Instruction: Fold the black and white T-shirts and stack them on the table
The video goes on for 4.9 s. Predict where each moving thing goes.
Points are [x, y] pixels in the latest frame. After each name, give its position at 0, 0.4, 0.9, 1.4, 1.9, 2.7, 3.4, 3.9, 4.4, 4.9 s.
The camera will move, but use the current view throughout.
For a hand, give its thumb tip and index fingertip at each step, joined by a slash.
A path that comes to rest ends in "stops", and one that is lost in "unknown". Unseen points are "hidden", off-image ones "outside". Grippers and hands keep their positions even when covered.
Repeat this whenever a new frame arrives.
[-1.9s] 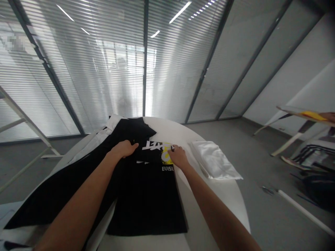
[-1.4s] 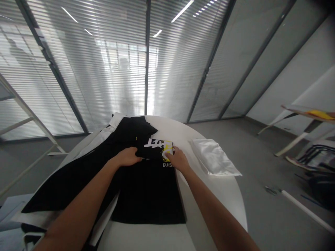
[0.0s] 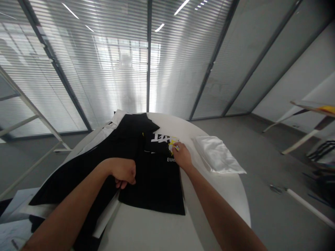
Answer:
black T-shirt with yellow and white print: [154, 173] [155, 173] [154, 172] [154, 171] [154, 171] [154, 171] [154, 170] [156, 161] [156, 160] [156, 167]
left hand: [137, 185]/[127, 186] [134, 182]/[125, 187] [140, 148]/[135, 155] [152, 143]/[144, 144] [148, 143]/[144, 145] [147, 143]/[143, 140] [150, 141]/[147, 140] [148, 138]/[149, 134] [141, 137]/[142, 137] [135, 151]/[137, 154]
right hand: [174, 147]/[174, 146] [175, 148]/[174, 146] [175, 148]/[175, 144] [176, 144]/[176, 142] [175, 146]/[175, 145] [173, 148]/[176, 137] [175, 148]/[176, 143] [177, 144]/[177, 140] [176, 155]/[177, 151] [181, 164]/[179, 163]

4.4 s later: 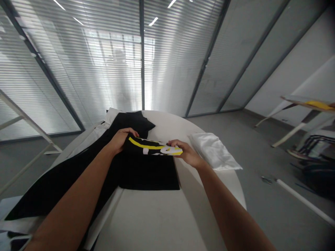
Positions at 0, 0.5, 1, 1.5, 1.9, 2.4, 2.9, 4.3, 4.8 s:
black T-shirt with yellow and white print: [151, 160] [151, 168] [151, 172] [151, 171] [154, 176] [155, 169] [152, 167] [212, 146] [208, 145]
left hand: [135, 137]/[136, 136] [128, 152]/[130, 155] [149, 154]/[149, 147] [145, 162]/[144, 150] [139, 156]/[139, 147] [138, 153]/[137, 144] [135, 149]/[134, 144] [130, 147]/[133, 146] [130, 147]/[133, 146]
right hand: [172, 154]/[173, 149] [177, 163]/[176, 163] [162, 153]/[159, 146] [161, 161]/[163, 150] [167, 157]/[169, 157] [168, 149]/[172, 149] [170, 156]/[165, 153] [222, 146]/[225, 146] [211, 143]/[211, 138]

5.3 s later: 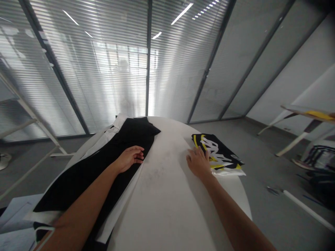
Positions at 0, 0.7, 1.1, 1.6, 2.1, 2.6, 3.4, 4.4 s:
black Nike T-shirt: [103, 169] [107, 170] [108, 170] [109, 176] [109, 180] [148, 186] [151, 186] [147, 182]
left hand: [142, 151]/[143, 150] [126, 145]/[121, 140] [118, 145]/[116, 144] [150, 138]/[150, 139] [137, 162]/[132, 164] [199, 160]/[196, 163] [143, 225]/[149, 223] [135, 147]/[140, 141]
right hand: [188, 155]/[188, 151] [175, 160]/[174, 153] [176, 161]/[175, 153] [175, 161]/[174, 154] [177, 160]/[175, 154] [193, 149]/[182, 149] [203, 193]/[191, 173] [169, 142]/[166, 141]

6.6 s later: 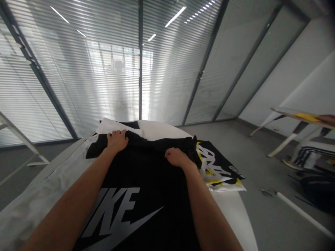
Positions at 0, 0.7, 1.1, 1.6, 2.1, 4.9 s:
left hand: [127, 137]/[125, 131] [116, 133]/[111, 127] [127, 139]/[129, 135] [128, 140]/[129, 132] [128, 140]/[128, 133] [87, 133]/[85, 134]
right hand: [170, 154]/[166, 155] [168, 153]/[165, 146] [168, 152]/[165, 146] [180, 146]/[179, 142] [189, 145]/[187, 141] [148, 156]/[148, 150]

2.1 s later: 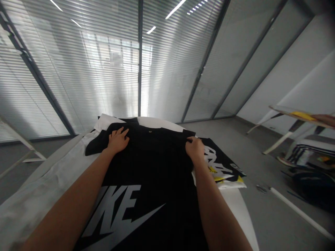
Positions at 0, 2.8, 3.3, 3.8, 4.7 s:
left hand: [127, 137]/[128, 129] [84, 129]/[83, 130] [87, 132]/[87, 133] [90, 128]/[87, 123] [132, 137]/[137, 129]
right hand: [190, 142]/[189, 138] [149, 153]/[149, 147] [149, 153]/[148, 147] unknown

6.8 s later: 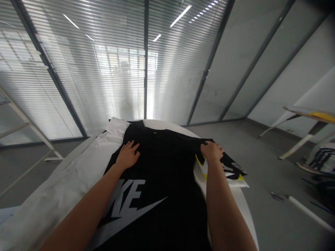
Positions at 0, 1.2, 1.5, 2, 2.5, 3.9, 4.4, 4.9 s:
black Nike T-shirt: [151, 185] [150, 185] [150, 185] [150, 186] [150, 186] [146, 186] [146, 186] [138, 186]
left hand: [138, 152]/[139, 144] [138, 151]/[139, 143] [138, 150]/[139, 143] [138, 151]/[139, 143] [138, 151]/[139, 143] [142, 139]/[146, 135] [144, 146]/[145, 136] [134, 135]/[136, 126]
right hand: [204, 145]/[206, 141] [175, 150]/[169, 143] [166, 146]/[168, 139] [176, 144]/[176, 142] unknown

